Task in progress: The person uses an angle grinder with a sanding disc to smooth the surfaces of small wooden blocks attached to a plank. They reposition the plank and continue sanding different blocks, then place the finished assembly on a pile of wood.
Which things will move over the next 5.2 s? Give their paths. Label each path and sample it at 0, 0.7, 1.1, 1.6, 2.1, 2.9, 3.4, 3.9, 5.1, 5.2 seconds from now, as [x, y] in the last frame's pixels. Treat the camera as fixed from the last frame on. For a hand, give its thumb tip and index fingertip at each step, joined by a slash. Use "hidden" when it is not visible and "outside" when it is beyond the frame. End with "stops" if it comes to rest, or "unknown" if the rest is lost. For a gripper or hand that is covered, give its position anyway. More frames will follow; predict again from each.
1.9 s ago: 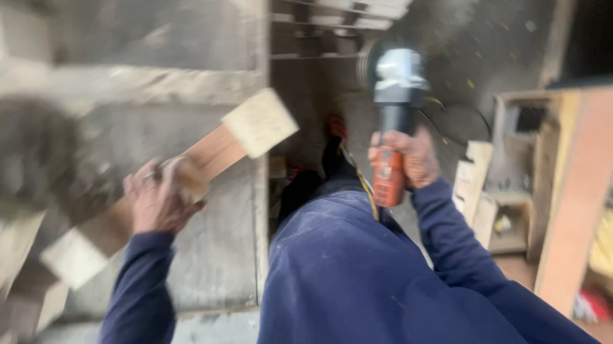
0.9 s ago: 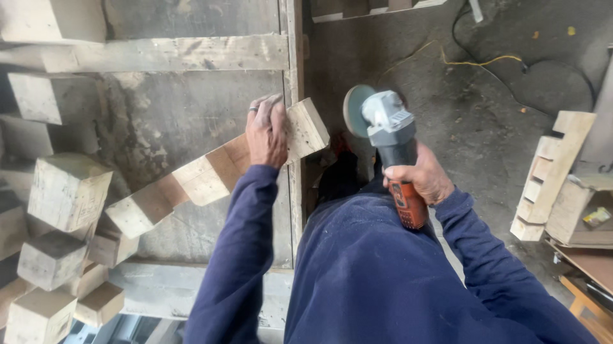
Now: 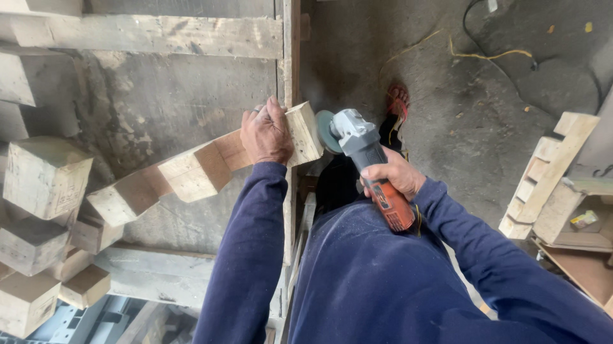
orange and grey angle grinder: [369, 161] [372, 148] [374, 141] [377, 157] [373, 159] [365, 149] [379, 171] [378, 164] [371, 188] [372, 188]
right hand: [366, 176]/[360, 161] [373, 158]/[367, 157] [376, 152]/[369, 151] [379, 165]/[371, 162] [370, 167]/[362, 161] [365, 157]/[359, 156] [379, 178]/[372, 171] [378, 167]/[370, 171] [369, 199]/[362, 185] [370, 199]/[362, 183]

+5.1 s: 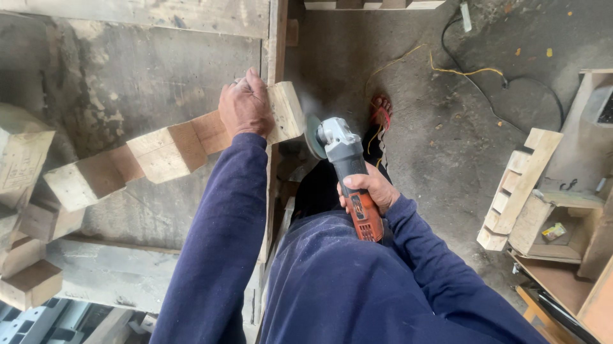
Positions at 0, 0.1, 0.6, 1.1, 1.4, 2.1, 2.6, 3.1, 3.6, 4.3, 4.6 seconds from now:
orange and grey angle grinder: [350, 171] [350, 172] [351, 160] [354, 148] [356, 147] [353, 138] [356, 137] [351, 124] [352, 127] [351, 127] [357, 138]
right hand: [347, 180]/[341, 170] [348, 180]/[341, 168] [351, 165]/[344, 162] [352, 152]/[344, 148] [356, 151]/[348, 151] [350, 147]/[345, 140] [352, 142]/[344, 136] [349, 129]/[343, 131] [350, 133]/[344, 138] [352, 135]/[346, 137] [354, 142]/[349, 145]

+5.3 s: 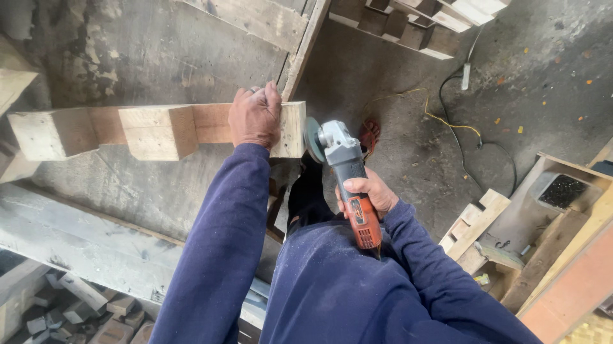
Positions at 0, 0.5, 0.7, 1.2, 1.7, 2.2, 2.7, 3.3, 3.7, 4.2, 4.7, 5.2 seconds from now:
orange and grey angle grinder: [350, 176] [349, 175] [346, 156] [350, 181] [346, 183] [344, 165] [345, 162] [348, 174] [349, 173] [342, 192] [345, 192] [357, 187]
left hand: [274, 82]/[273, 102] [274, 82]/[273, 102] [274, 83]/[272, 104] [272, 82]/[272, 103] [273, 81]/[273, 104] [272, 82]/[271, 103] [272, 82]/[272, 105] [273, 82]/[274, 103] [274, 81]/[273, 102] [272, 81]/[271, 101] [204, 168]/[181, 103] [197, 135]/[157, 96]
right hand: [348, 183]/[341, 177] [346, 177]/[338, 181] [347, 165]/[339, 166] [348, 188]/[339, 181] [345, 195]/[334, 182] [342, 174]/[334, 171] [346, 168]/[337, 169] [349, 175]/[337, 175] [349, 176]/[338, 175] [343, 199]/[332, 195] [345, 198]/[334, 193] [356, 189]/[346, 181]

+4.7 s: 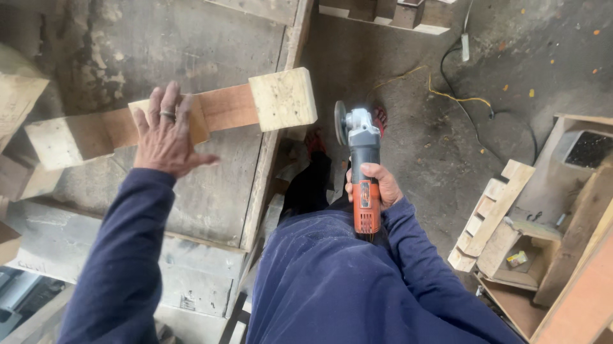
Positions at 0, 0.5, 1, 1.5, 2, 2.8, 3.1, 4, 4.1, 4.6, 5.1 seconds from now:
orange and grey angle grinder: [364, 162] [375, 155] [396, 143] [403, 154] [376, 160] [356, 164] [359, 161] [367, 153] [366, 151] [366, 145] [369, 140]
plank with three wooden blocks: [170, 119] [168, 111] [191, 104] [188, 88] [203, 60] [203, 61] [204, 60] [209, 56] [208, 56] [208, 53] [203, 55]
left hand: [218, 158]/[188, 92] [208, 122]/[165, 88] [203, 85]/[125, 73] [290, 153]/[305, 98] [316, 37]/[302, 56] [306, 33]/[298, 60] [305, 31]/[299, 63] [309, 31]/[303, 61] [311, 31]/[302, 60] [309, 32]/[301, 59] [306, 33]/[301, 63]
right hand: [365, 168]/[352, 167] [376, 156]/[363, 152] [399, 144]/[386, 142] [405, 156]/[390, 154] [376, 165]/[362, 159] [355, 168]/[347, 159] [355, 166]/[347, 155] [362, 155]/[354, 150] [364, 158]/[353, 152] [365, 149]/[355, 149] [369, 141]/[357, 142]

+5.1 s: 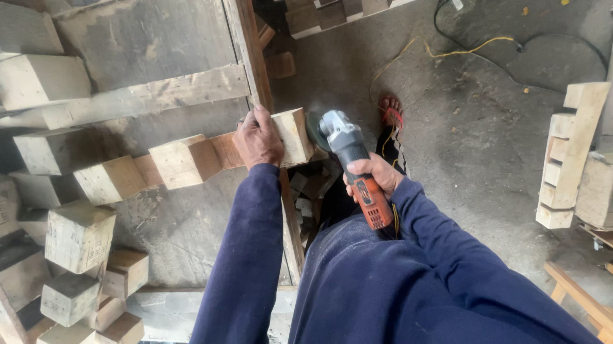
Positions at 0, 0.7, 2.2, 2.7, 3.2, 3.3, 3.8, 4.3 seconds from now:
orange and grey angle grinder: [355, 162] [354, 154] [358, 173] [358, 183] [356, 186] [355, 187] [355, 185] [358, 170]
right hand: [353, 166]/[348, 166] [351, 159]/[348, 159] [354, 177]/[350, 177] [354, 189]/[350, 185] [352, 193]/[347, 186] [352, 194]/[347, 187] [352, 193]/[347, 181] [351, 177]/[349, 169]

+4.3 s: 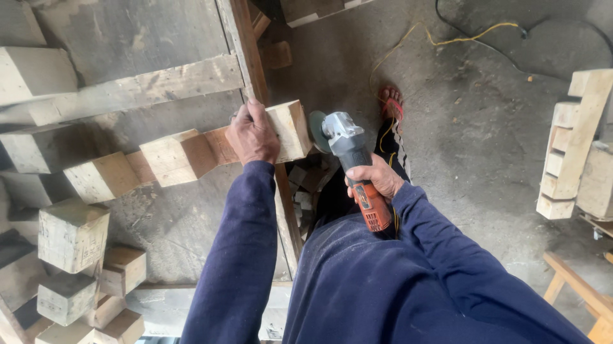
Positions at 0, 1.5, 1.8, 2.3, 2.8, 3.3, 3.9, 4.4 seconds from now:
orange and grey angle grinder: [356, 164] [359, 142] [357, 142] [355, 143] [356, 146] [357, 154] [355, 147] [355, 153]
right hand: [350, 172]/[347, 163] [353, 154]/[347, 143] [353, 155]/[347, 142] [352, 155]/[348, 147] [351, 158]/[348, 146] [352, 166]/[347, 154] [350, 160]/[348, 151] [351, 167]/[345, 156]

